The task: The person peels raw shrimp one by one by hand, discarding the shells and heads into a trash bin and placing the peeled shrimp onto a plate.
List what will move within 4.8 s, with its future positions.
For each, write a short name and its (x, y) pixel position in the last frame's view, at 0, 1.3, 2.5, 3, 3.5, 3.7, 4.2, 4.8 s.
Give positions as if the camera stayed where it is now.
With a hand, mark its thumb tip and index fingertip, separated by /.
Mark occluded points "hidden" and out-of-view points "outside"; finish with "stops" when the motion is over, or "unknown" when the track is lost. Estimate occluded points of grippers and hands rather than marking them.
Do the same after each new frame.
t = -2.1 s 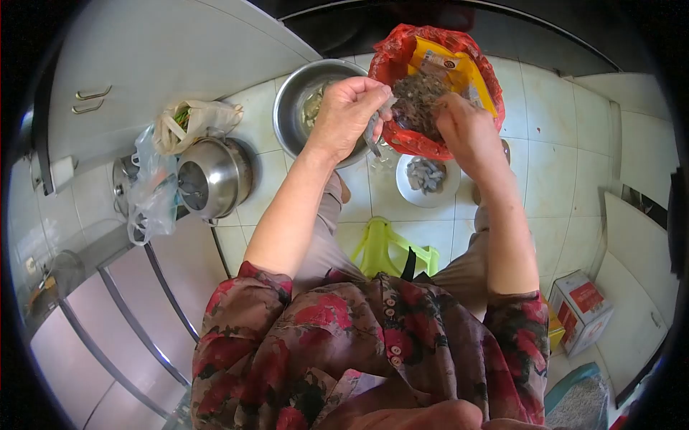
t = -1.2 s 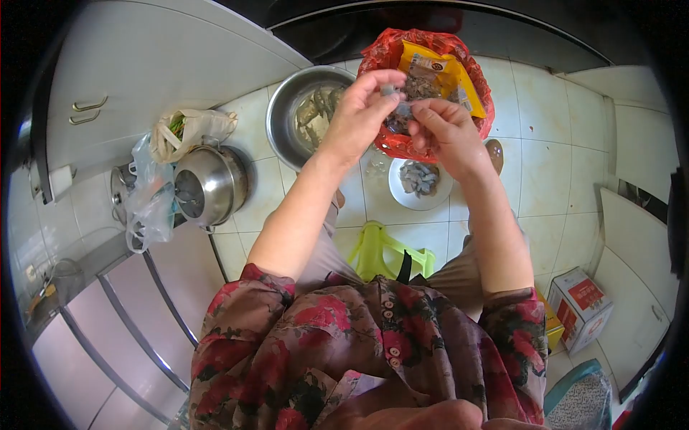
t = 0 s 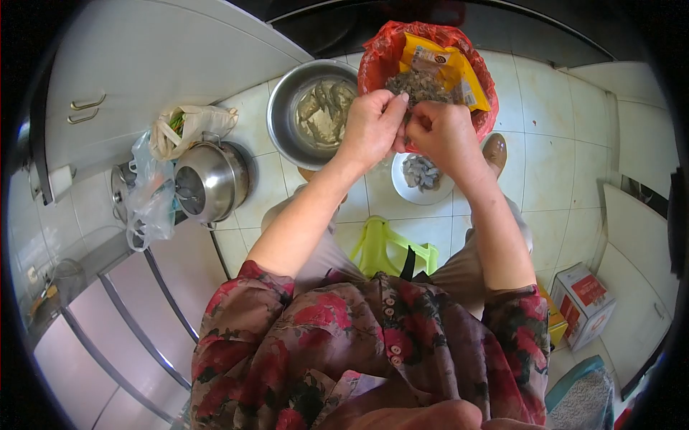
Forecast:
raw grey shrimp: (407, 116) hidden (399, 249) (397, 258) (401, 254) (402, 236) (411, 195) (417, 165)
left hand: (407, 97)/(406, 118) (392, 152)/(387, 170) (406, 222)/(400, 239) (405, 228)/(398, 243) (413, 228)/(400, 240) (413, 210)/(401, 223) (418, 161)/(409, 178) (425, 128)/(418, 146)
right hand: (415, 122)/(418, 124) (391, 186)/(387, 189) (406, 249)/(406, 258) (405, 256)/(404, 264) (408, 253)/(408, 255) (411, 238)/(413, 245) (420, 197)/(422, 203) (424, 163)/(426, 168)

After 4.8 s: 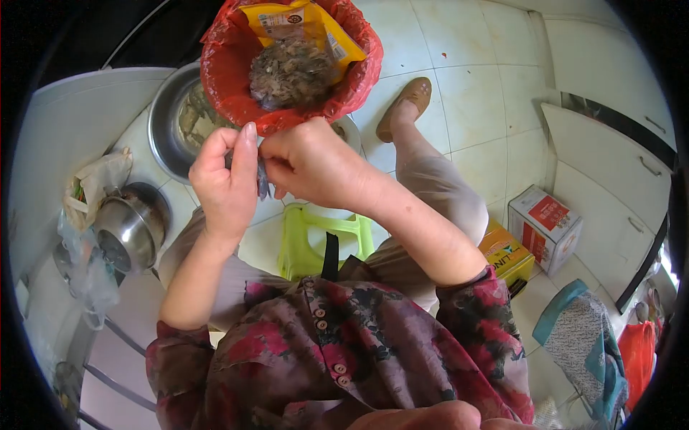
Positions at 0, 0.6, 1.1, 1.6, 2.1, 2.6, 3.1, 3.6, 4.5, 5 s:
raw grey shrimp: (261, 175) hidden hidden hidden (274, 131) (285, 144) (276, 145) (255, 141) (263, 108) (273, 104)
left hand: (249, 128)/(252, 153) (267, 116)/(277, 111) (286, 150)/(297, 135) (264, 138)/(274, 124) (244, 133)/(269, 122) (277, 144)/(282, 162) (268, 141)/(276, 159) (269, 154)/(278, 138) (253, 143)/(254, 106) (263, 153)/(263, 111)
right hand: (273, 166)/(278, 172) (290, 171)/(286, 153) (302, 192)/(309, 192) (284, 185)/(284, 175) (305, 124)/(286, 118) (302, 149)/(289, 131) (296, 149)/(294, 144) (285, 137)/(277, 136) (262, 115)/(267, 138) (275, 127)/(283, 146)

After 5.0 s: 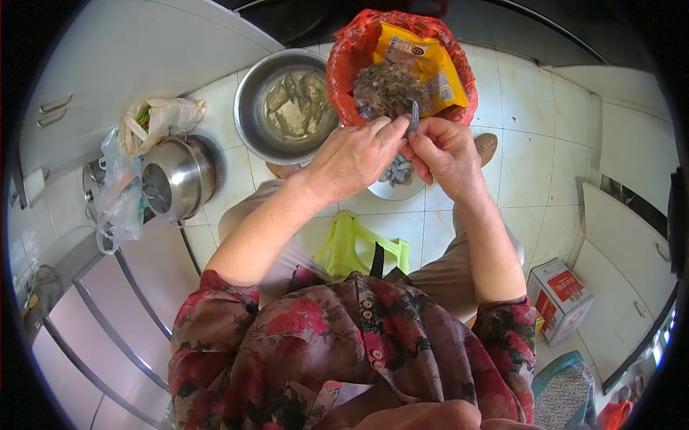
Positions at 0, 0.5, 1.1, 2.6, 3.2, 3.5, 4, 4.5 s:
raw grey shrimp: (413, 116) (407, 118) (404, 130) (387, 136) (391, 134) (400, 133) (390, 136) (396, 125)
left hand: (387, 150)/(402, 118) (391, 146)/(393, 136) (395, 134)/(393, 139) (399, 134)/(408, 135) (403, 134)/(408, 135) (397, 132)/(407, 137) (398, 139)/(404, 132) (387, 123)/(396, 135)
right hand: (411, 134)/(411, 150) (408, 139)/(409, 155) (416, 138)/(412, 145) (411, 141)/(409, 126) (413, 142)/(412, 126) (414, 140)/(406, 133) (410, 143)/(405, 130) (434, 121)/(427, 108)

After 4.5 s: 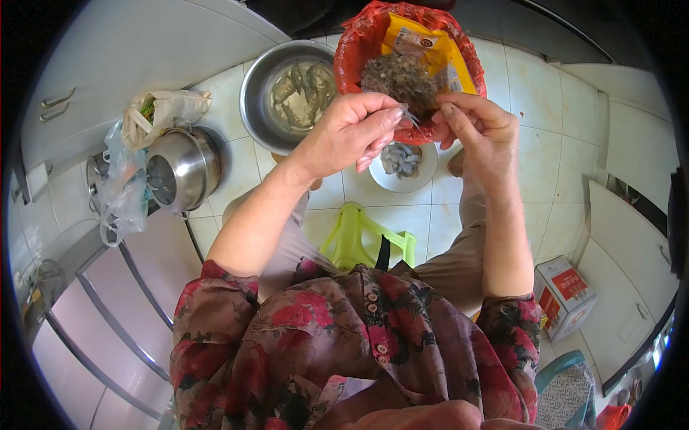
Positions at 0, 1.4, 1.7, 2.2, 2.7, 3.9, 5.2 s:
raw grey shrimp: (407, 115) (388, 111) (348, 116) (354, 106) (365, 97) (397, 102) (396, 107)
left hand: (398, 112)/(406, 124) (380, 109)/(385, 121) (343, 87)/(384, 105) (339, 76)/(382, 85) (364, 82)/(382, 69) (385, 118)/(387, 106) (388, 126)/(391, 118)
right hand: (445, 112)/(438, 99) (405, 106)/(415, 105) (438, 84)/(442, 60) (426, 83)/(425, 74) (402, 93)/(407, 97) (401, 117)/(402, 120) (401, 142)/(406, 142)

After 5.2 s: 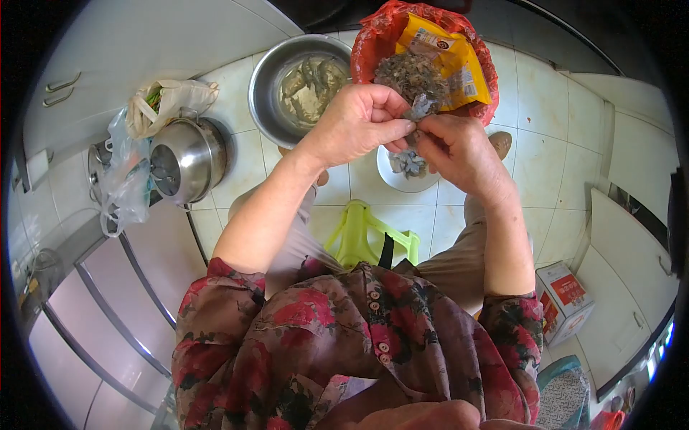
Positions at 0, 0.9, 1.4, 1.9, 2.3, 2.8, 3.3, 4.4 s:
raw grey shrimp: (419, 107) (403, 106) (405, 104) (412, 119) (407, 109) (402, 110) hidden hidden
left hand: (410, 126)/(413, 118) (398, 113)/(407, 100) (397, 121)/(405, 102) (404, 136)/(409, 121) (402, 123)/(405, 108) (407, 126)/(405, 113) (372, 118)/(379, 93) (297, 114)/(297, 116)
right hand: (421, 142)/(426, 142) (471, 95)/(467, 79) (419, 123)/(416, 106) (429, 136)/(425, 127) (431, 122)/(429, 112) (459, 99)/(458, 86) (448, 86)/(445, 63) (382, 129)/(373, 109)

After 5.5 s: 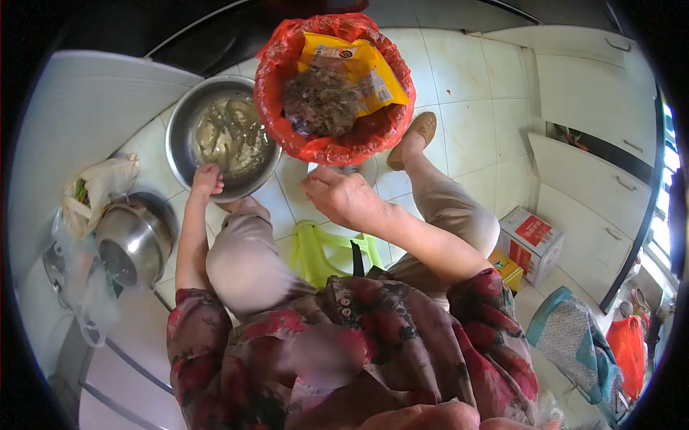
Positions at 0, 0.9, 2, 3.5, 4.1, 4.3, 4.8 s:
raw grey shrimp: hidden (341, 265) (314, 295) (296, 191) (325, 171) (329, 168) (381, 154)
left hand: (220, 168)/(222, 170) (337, 284)/(342, 260) (328, 307)/(325, 281) (300, 202)/(306, 189) (331, 189)/(333, 182) (337, 184)/(335, 184) (368, 164)/(370, 144)
right hand: (319, 199)/(310, 188) (365, 295)/(357, 278) (344, 294)/(332, 290) (327, 205)/(324, 193) (339, 184)/(350, 171) (342, 184)/(349, 171) (390, 148)/(385, 148)

